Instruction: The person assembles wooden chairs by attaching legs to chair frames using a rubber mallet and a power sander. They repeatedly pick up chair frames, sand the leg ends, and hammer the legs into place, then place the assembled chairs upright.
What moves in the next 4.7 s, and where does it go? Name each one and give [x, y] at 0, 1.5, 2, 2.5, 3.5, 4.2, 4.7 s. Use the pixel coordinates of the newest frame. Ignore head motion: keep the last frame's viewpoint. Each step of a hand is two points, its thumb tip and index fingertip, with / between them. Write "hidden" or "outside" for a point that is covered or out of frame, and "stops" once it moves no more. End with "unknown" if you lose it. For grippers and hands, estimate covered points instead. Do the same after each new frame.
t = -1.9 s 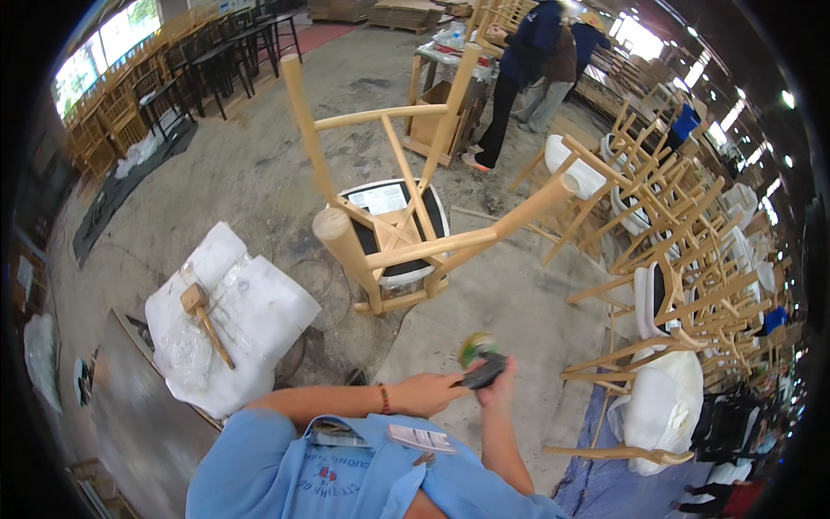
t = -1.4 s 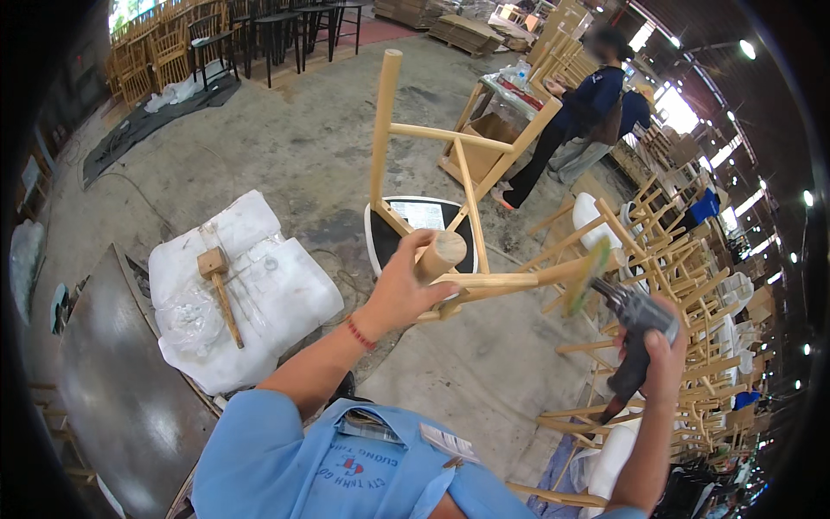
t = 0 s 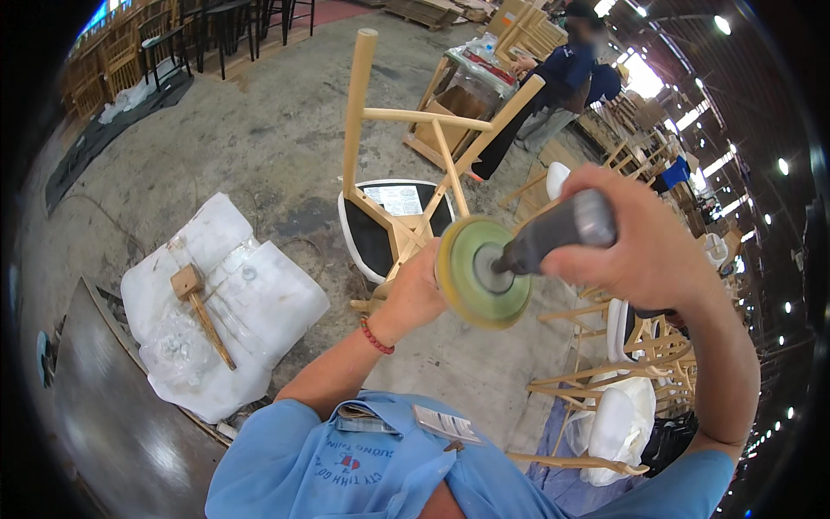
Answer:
power sander with green disc: [551, 240] [689, 282] [606, 350] [665, 294] [654, 240] [658, 227] [599, 91]
left hand: [474, 283]/[462, 249] [595, 238]/[582, 238] [615, 242]/[616, 237] [513, 151]/[495, 131] [582, 267]/[579, 248] [563, 258]/[558, 239] [535, 111]/[523, 102]
right hand: [560, 251]/[574, 203] [695, 281]/[695, 275] [613, 346]/[615, 345] [668, 299]/[672, 285] [660, 248]/[663, 228] [663, 226]/[665, 215] [597, 85]/[602, 90]

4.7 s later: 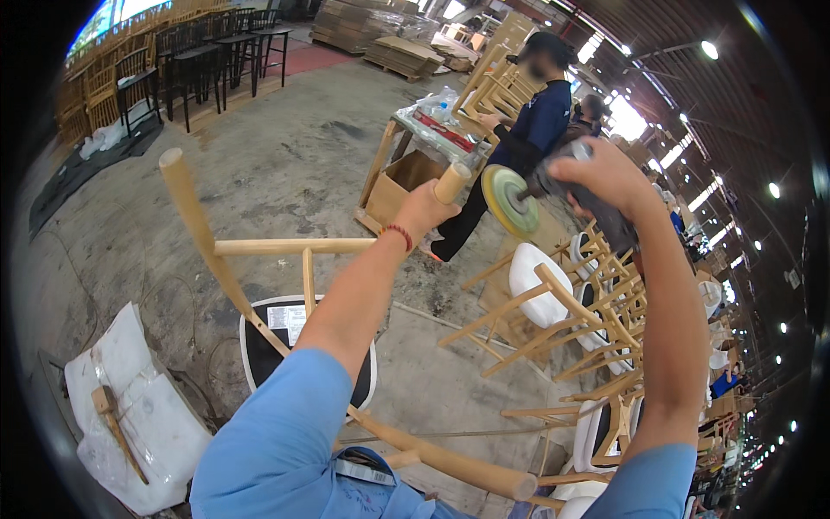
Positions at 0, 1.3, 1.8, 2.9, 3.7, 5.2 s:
power sander with green disc: [555, 182] [505, 152] [511, 151] [614, 343] [160, 113] [183, 103]
left hand: [459, 208]/[446, 193] [455, 212]/[445, 202] [453, 211]/[445, 199] [142, 169]/[140, 155] [216, 188]/[213, 169] [221, 198]/[217, 180]
right hand: [552, 172]/[562, 176] [502, 131]/[515, 141] [508, 137]/[520, 139] [625, 316]/[625, 305] [158, 107]/[199, 83] [171, 106]/[234, 66]

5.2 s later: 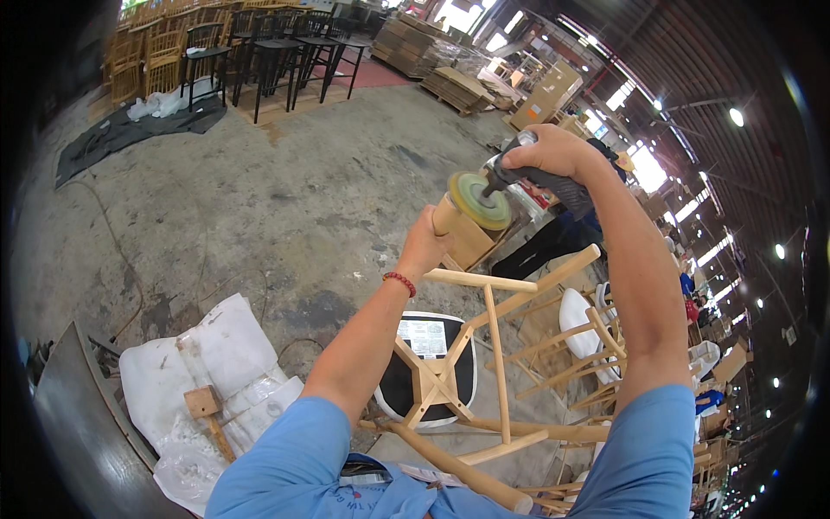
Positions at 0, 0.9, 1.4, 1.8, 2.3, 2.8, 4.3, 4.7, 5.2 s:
power sander with green disc: [516, 171] [680, 448] [546, 515] [426, 508] [265, 434] [247, 434] stops
small whitish glue bottle: hidden hidden outside outside outside outside [564, 495] [621, 418] [646, 400]
left hand: [448, 230]/[440, 211] [357, 369]/[353, 360] [355, 468]/[350, 461] outside outside outside [508, 476]/[500, 452] [501, 471]/[496, 458] [491, 463]/[488, 456]
right hand: [500, 164]/[516, 143] [694, 443]/[681, 438] [558, 499]/[547, 495] [430, 490]/[415, 481] [255, 400]/[267, 381] [297, 487]/[283, 470] [542, 489]/[558, 469] [600, 427]/[609, 403] [639, 400]/[638, 392]

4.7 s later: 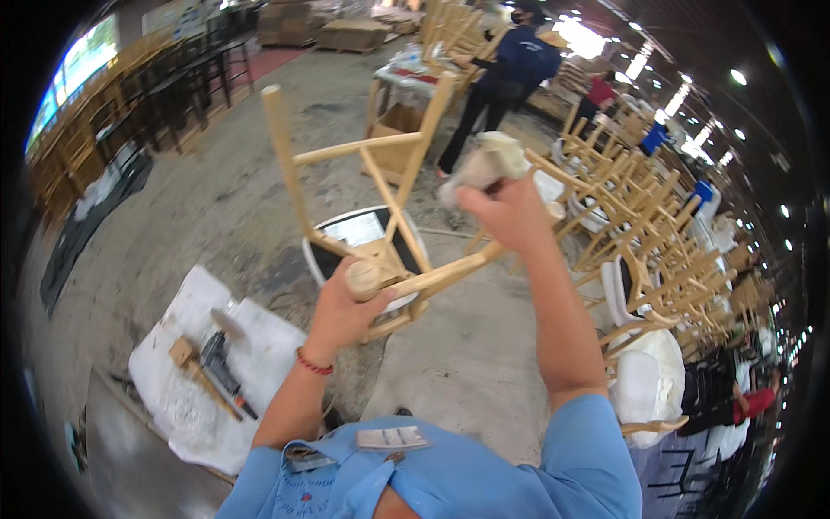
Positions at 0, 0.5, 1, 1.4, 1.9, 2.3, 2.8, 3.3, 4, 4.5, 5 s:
small whitish glue bottle: [482, 169] [577, 181] [586, 201] [581, 150] [464, 44] [462, 50] [473, 64] [476, 56] [264, 50] [285, 55] [257, 248]
left hand: [391, 289]/[375, 273] [371, 279]/[358, 269] [377, 287]/[363, 274] [394, 308]/[374, 283] [383, 329]/[373, 301] [394, 323]/[384, 305] [390, 325]/[380, 303] [393, 333]/[382, 310] [397, 315]/[387, 298] [399, 316]/[388, 296] [254, 292]/[281, 275]
right hand: [467, 192]/[471, 167] [569, 185]/[570, 181] [576, 200]/[577, 201] [561, 152]/[566, 153] [450, 54]/[459, 50] [448, 56]/[460, 55] [463, 64]/[474, 61] [463, 58]/[470, 53] [261, 66]/[266, 57] [277, 72]/[280, 62] [254, 225]/[234, 231]

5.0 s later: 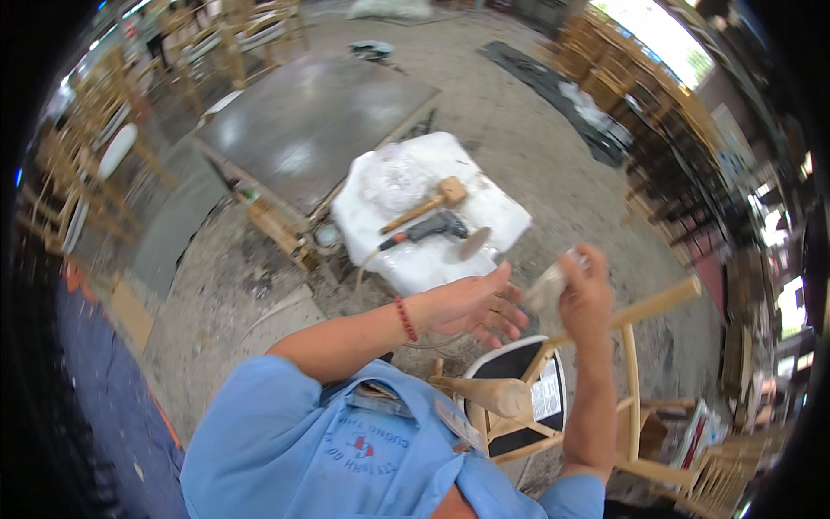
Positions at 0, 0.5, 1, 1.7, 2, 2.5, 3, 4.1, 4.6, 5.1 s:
small whitish glue bottle: [551, 283] [334, 235] [326, 238] hidden hidden hidden hidden hidden hidden hidden
wooden mallet: [429, 204] [429, 204] [429, 204] [441, 199] [451, 240] [441, 255] [439, 297] [390, 283] [369, 377] outside
left hand: [511, 275]/[522, 307] [338, 247]/[330, 246] [330, 246]/[314, 245] [415, 191]/[416, 186] [419, 202]/[422, 202] [415, 184]/[415, 189] [416, 181]/[408, 186] [359, 317]/[359, 325] [360, 387]/[351, 390] outside
right hand: [574, 280]/[570, 258] [573, 391]/[569, 374] [426, 307]/[422, 314] [439, 231]/[440, 233] [435, 295]/[436, 294] [411, 316]/[417, 312] [402, 343]/[409, 338] [372, 325]/[379, 314] [362, 397]/[374, 394] outside

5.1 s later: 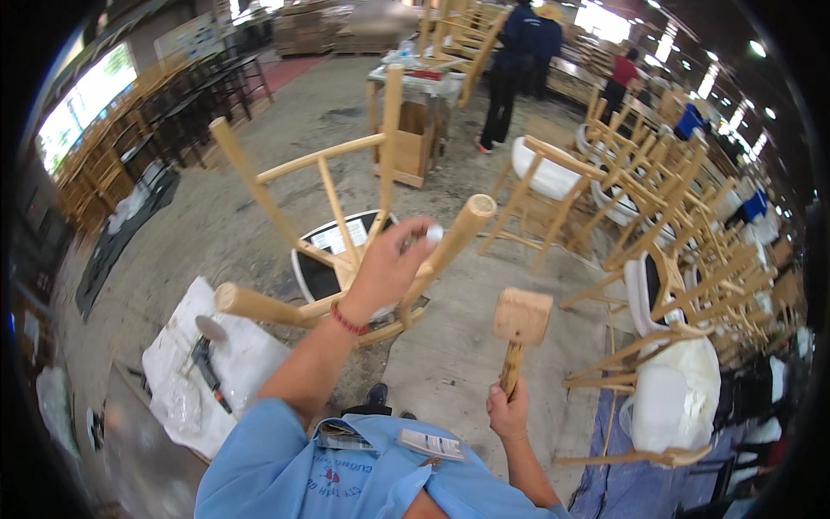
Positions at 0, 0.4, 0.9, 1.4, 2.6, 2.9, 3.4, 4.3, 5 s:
wooden mallet: [517, 341] [547, 329] [551, 263] [550, 221] [542, 238] [626, 202] [536, 201] [425, 171] [489, 71]
small white chair foot glide: [434, 234] [487, 195] [485, 195] [487, 203] [479, 209] stops
left hand: [433, 246]/[432, 234] [489, 199]/[497, 199] [492, 203]/[500, 204] [493, 211]/[500, 207] [460, 221]/[464, 222] [407, 203]/[412, 212] [432, 195]/[433, 201] [446, 213]/[448, 222] [402, 59]/[404, 63]
right hand: [493, 386]/[498, 380] [520, 386]/[516, 381] [540, 347]/[537, 345] [586, 301]/[600, 265] [626, 308]/[639, 267] [625, 271]/[628, 259] [521, 257]/[524, 250] [450, 216]/[455, 198] [479, 116]/[476, 114]

